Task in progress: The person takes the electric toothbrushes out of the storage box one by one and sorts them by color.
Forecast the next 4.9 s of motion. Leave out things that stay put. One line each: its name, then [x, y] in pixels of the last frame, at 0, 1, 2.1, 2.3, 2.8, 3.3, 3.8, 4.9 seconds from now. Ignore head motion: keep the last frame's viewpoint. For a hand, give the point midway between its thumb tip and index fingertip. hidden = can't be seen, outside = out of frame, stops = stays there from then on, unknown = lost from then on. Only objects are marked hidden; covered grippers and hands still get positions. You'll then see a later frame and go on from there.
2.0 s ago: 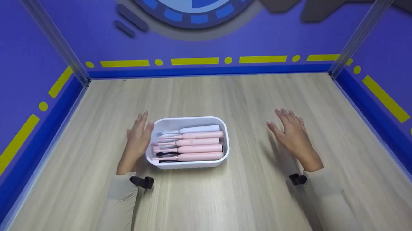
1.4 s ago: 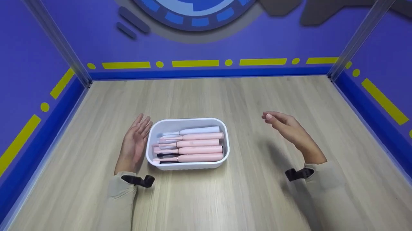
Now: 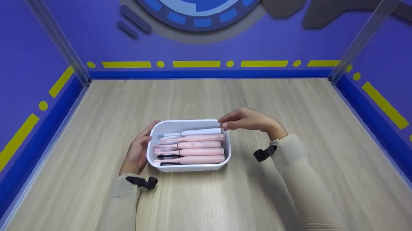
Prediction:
right hand: [223, 127] [205, 133] [201, 141] stops

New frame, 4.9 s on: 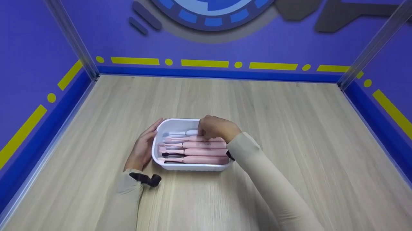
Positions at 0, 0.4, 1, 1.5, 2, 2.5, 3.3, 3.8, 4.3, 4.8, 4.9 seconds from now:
right hand: [205, 141] [206, 141] [205, 141] [200, 138] [202, 137] [197, 140] [201, 141] stops

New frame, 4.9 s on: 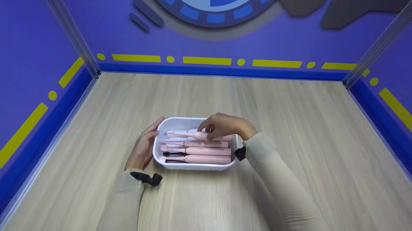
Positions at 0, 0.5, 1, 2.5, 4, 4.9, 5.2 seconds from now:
pink electric toothbrush: [202, 136] [203, 133] [205, 129] [221, 114] [241, 100] [247, 99] [245, 100]
right hand: [206, 140] [207, 136] [209, 132] [222, 118] [243, 102] [248, 101] [247, 102]

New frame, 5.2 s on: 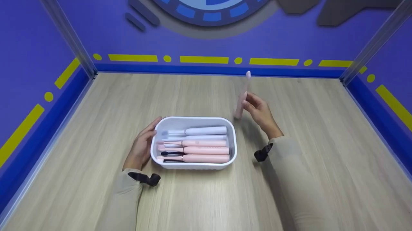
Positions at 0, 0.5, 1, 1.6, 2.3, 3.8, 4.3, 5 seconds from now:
right hand: [244, 100] [243, 102] [243, 103] [245, 103] [250, 101] [250, 101] [236, 105] [214, 115]

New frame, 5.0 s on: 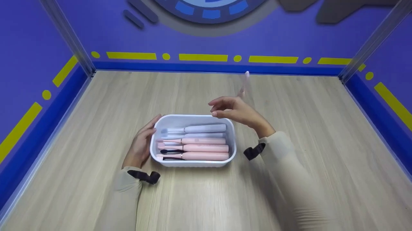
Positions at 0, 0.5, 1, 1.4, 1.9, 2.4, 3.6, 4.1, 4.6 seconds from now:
right hand: [213, 113] [204, 125] [199, 133] [197, 138] [199, 142] [202, 144] [202, 144] [205, 143] [205, 141]

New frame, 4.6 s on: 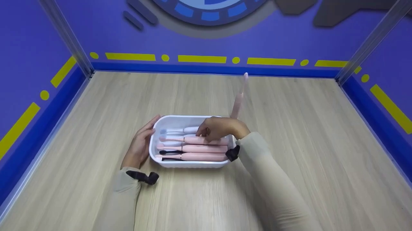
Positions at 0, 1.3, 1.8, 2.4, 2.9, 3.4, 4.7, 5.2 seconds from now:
pink electric toothbrush with metallic ring: [196, 140] [202, 124] [207, 112] [217, 106] [228, 101] [239, 96] [251, 97] [249, 98]
right hand: [204, 142] [210, 128] [214, 119] [221, 113] [233, 109] [242, 105] [252, 104] [250, 105]

